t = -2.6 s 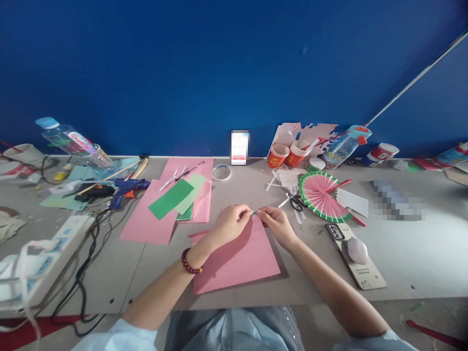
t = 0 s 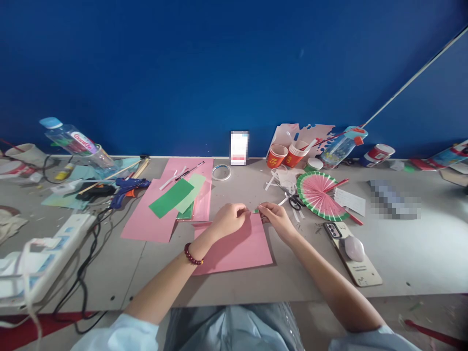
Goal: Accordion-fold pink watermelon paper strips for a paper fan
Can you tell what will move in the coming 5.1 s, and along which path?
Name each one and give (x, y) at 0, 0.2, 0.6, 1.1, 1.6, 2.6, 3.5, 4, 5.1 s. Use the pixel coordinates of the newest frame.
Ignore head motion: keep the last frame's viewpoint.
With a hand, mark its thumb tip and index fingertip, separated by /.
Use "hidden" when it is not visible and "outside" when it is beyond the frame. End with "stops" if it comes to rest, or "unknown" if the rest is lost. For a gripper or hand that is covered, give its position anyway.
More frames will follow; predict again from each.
pink paper sheet with green edge: (231, 243) (231, 243) (233, 243) (232, 240) (233, 238) (234, 237) (237, 239) stops

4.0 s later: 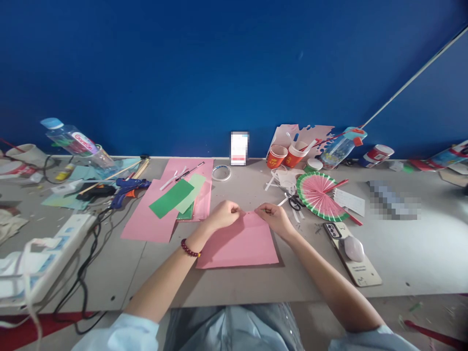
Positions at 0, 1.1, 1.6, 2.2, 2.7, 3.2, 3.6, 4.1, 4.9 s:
pink paper sheet with green edge: (236, 238) (239, 237) (239, 238) (242, 237) (243, 235) (246, 233) stops
left hand: (245, 213)/(240, 220) (243, 213)/(240, 219) (243, 213)/(244, 218) (244, 214)/(241, 219) (243, 213)/(241, 217) (242, 212)/(241, 216) (241, 211)/(241, 215) (241, 210)/(237, 217) (242, 208)/(229, 217)

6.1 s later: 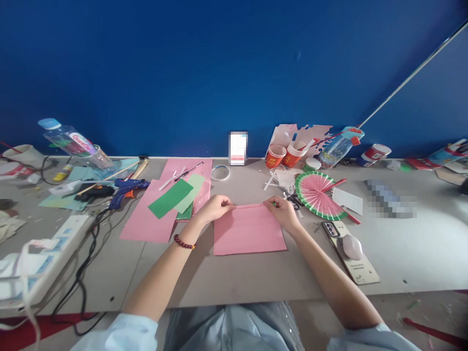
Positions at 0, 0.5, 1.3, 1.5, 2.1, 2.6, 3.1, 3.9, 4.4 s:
pink paper sheet with green edge: (248, 228) (248, 226) (252, 224) (254, 223) (253, 223) (254, 219) (253, 220) (246, 234) (255, 254)
left hand: (237, 207)/(232, 211) (236, 207)/(234, 209) (235, 204)/(234, 206) (233, 203)/(231, 209) (233, 202)/(231, 206) (232, 196)/(227, 209) (232, 198)/(226, 207) (235, 199)/(233, 198) (252, 211)/(249, 208)
right hand: (266, 202)/(265, 206) (267, 201)/(267, 205) (270, 199)/(269, 203) (272, 198)/(271, 202) (272, 198)/(271, 203) (274, 197)/(275, 202) (273, 197)/(273, 202) (267, 209)/(266, 219) (254, 215)/(253, 220)

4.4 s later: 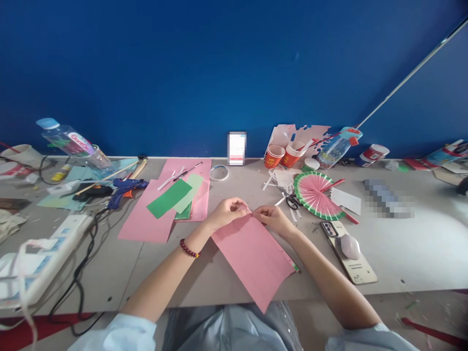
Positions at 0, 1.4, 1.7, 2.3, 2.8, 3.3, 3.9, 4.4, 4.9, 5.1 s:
pink paper sheet with green edge: (253, 253) (249, 251) (248, 252) (247, 248) (245, 251) (243, 258) (244, 255) stops
left hand: (250, 211)/(247, 208) (248, 206)/(245, 212) (248, 209)/(244, 213) (245, 203)/(226, 210) (246, 208)/(242, 214) (246, 211)/(247, 212) (243, 206)/(241, 214) (242, 204)/(241, 213) (243, 206)/(245, 210) (243, 204)/(245, 209)

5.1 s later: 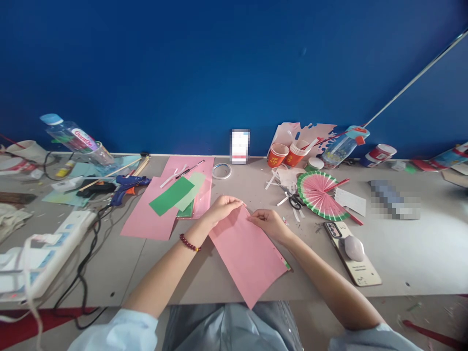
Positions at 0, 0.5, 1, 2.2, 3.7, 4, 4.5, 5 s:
pink paper sheet with green edge: (247, 253) (249, 261) (250, 260) (252, 250) (252, 251) (250, 243) (247, 238) (245, 239)
left hand: (245, 203)/(247, 208) (248, 208)/(251, 211) (251, 210)/(247, 216) (251, 208)/(248, 211) (249, 204)/(234, 215) (244, 199)/(230, 210) (241, 197)/(232, 208) (240, 197)/(233, 206)

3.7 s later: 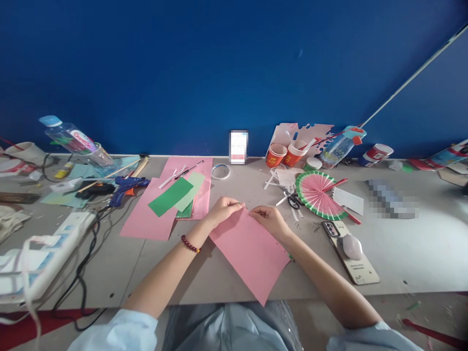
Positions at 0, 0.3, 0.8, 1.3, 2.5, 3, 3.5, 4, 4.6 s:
pink paper sheet with green edge: (251, 251) (248, 243) (246, 238) (244, 239) (241, 236) (241, 233) (239, 230) (239, 229) (244, 241)
left hand: (247, 204)/(233, 215) (242, 199)/(229, 210) (240, 197)/(231, 208) (238, 197)/(232, 207) (234, 194)/(220, 203) unknown

